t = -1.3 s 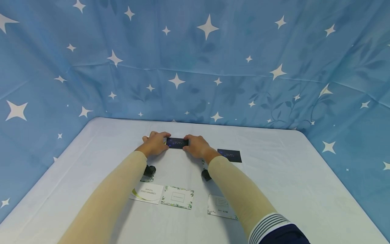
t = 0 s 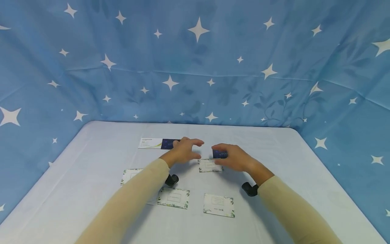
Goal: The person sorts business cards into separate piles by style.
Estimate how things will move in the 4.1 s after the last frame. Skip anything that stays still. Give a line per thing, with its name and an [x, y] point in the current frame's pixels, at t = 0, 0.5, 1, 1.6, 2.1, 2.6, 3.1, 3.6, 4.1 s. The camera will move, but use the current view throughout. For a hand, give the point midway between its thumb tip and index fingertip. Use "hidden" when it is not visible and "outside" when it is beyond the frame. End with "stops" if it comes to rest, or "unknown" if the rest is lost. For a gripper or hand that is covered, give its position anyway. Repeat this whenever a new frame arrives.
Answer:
dark navy business card: [222, 154] [222, 154] [224, 155] [223, 155] [203, 147] [180, 143] [174, 143] stops
left hand: [206, 150] [215, 151] [220, 154] [218, 153] [197, 145] [176, 142] [170, 143] [166, 143] [166, 143]
right hand: [216, 155] [234, 153] [234, 154] [232, 155] [211, 146] [190, 142] [184, 143] [181, 144] [181, 144]

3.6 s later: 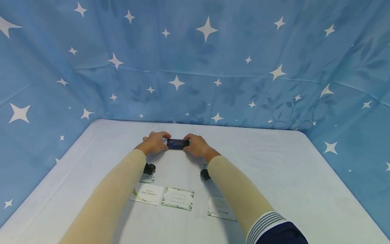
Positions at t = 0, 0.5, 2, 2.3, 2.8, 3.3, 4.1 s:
white leaf-bordered business card: [220, 172] [220, 172] [220, 172] [224, 174] [225, 174] [222, 174] [204, 148]
left hand: [172, 143] [172, 143] [210, 170] [212, 172] [213, 171] [212, 170] [197, 147]
right hand: [186, 144] [186, 145] [226, 172] [227, 173] [227, 172] [227, 172] [212, 148]

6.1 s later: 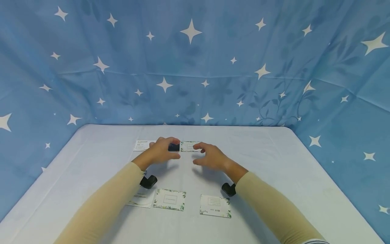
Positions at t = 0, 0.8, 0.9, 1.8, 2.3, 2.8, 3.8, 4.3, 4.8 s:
white leaf-bordered business card: [170, 199] [170, 199] [170, 199] [175, 196] [182, 188] [190, 174] [193, 153] [192, 148] [191, 147]
left hand: [183, 149] [167, 195] [166, 198] [169, 194] [173, 187] [183, 173] [188, 151] [188, 146] [188, 146]
right hand: [196, 154] [183, 191] [182, 195] [185, 195] [192, 187] [201, 173] [203, 153] [203, 148] [201, 147]

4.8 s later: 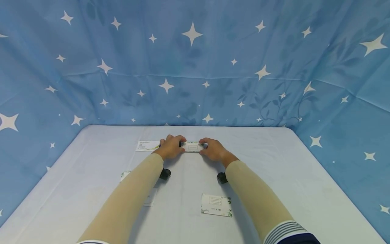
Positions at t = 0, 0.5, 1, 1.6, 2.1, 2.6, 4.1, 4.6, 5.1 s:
left hand: [189, 146] [189, 146] [189, 146] [190, 144] [196, 164] [203, 200] [208, 204] stops
right hand: [202, 147] [203, 147] [203, 147] [203, 145] [209, 161] [215, 191] [217, 198] stops

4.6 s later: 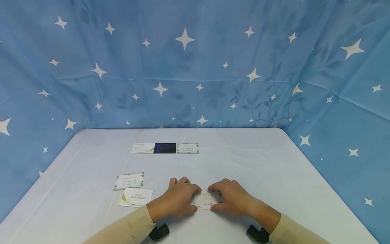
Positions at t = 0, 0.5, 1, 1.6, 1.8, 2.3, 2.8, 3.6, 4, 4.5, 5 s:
white leafy card with text lines: [207, 200] [206, 200] [206, 198] [201, 188] [199, 182] [192, 163] [188, 150] [187, 148] stops
left hand: [202, 201] [202, 203] [202, 201] [195, 188] [192, 182] [188, 163] [185, 150] [183, 147] [183, 147] [182, 146] [169, 158]
right hand: [212, 200] [212, 200] [212, 199] [211, 189] [210, 183] [203, 163] [199, 150] [197, 146] [198, 147] [199, 146] [193, 154]

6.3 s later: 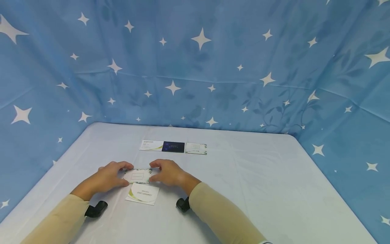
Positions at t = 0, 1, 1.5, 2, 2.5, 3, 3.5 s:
white leaf-bordered business card: [138, 176] [151, 166] [172, 157] [192, 149] [198, 145] stops
left hand: [134, 177] [147, 167] [168, 158] [187, 150] [193, 147] stops
right hand: [151, 173] [163, 165] [184, 157] [202, 150] [208, 146] stops

